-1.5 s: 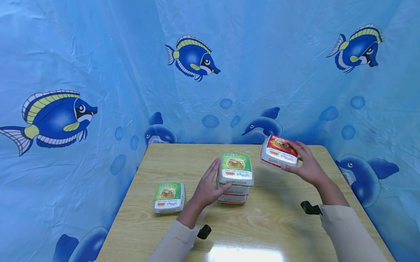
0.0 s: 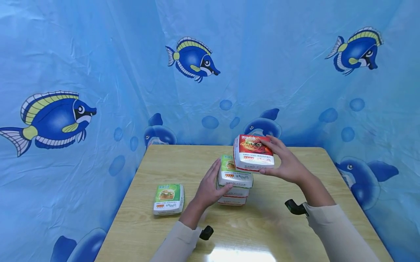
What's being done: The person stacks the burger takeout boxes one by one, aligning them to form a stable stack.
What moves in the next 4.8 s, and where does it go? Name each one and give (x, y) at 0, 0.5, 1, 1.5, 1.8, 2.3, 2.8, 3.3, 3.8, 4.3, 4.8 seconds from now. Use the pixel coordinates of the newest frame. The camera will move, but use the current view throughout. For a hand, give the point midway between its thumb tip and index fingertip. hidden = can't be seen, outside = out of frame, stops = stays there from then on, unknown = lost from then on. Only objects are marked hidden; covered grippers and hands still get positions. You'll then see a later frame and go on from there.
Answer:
red-topped burger box: (254, 153) (247, 155) (242, 157) (240, 158) (239, 159) (238, 160) (238, 159) (239, 159) (239, 160) (239, 159) hidden
right hand: (264, 155) (257, 158) (252, 160) unknown

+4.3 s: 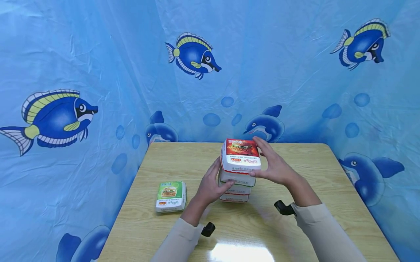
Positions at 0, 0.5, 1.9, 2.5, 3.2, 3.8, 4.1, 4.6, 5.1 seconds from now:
green-topped burger box: (171, 196) (171, 196) (171, 196) (171, 196) (171, 196) (171, 196) (171, 196) (171, 196) (179, 192)
left hand: (232, 168) (231, 167) (231, 168) (227, 172) (198, 176) (169, 187) (165, 191) (168, 195) (175, 193)

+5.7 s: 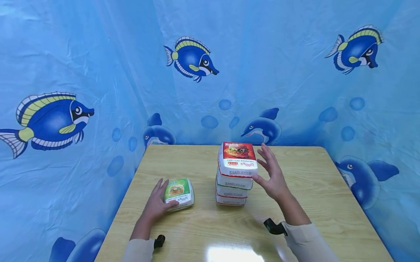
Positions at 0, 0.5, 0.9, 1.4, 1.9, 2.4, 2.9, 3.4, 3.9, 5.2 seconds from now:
green-topped burger box: (179, 194) (179, 195) (178, 196) (175, 187) (178, 161) (195, 145) (212, 142) (225, 142) (236, 146) (243, 147)
left hand: (176, 192) (177, 195) (177, 197) (173, 187) (175, 163) (192, 145) (209, 140) (222, 138) (233, 140) (238, 144)

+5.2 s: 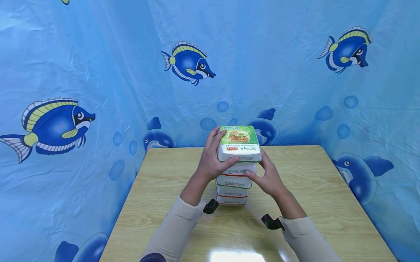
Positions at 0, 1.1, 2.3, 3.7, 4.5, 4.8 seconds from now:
left hand: (235, 143) (236, 143) (235, 142) (231, 145) (229, 151) (231, 151)

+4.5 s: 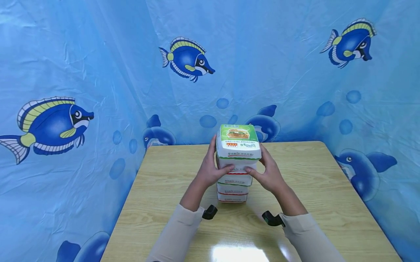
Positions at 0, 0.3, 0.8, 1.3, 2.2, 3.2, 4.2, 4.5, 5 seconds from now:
left hand: (229, 149) (231, 148) (232, 149) (231, 150) (229, 154) (224, 166) (228, 166) stops

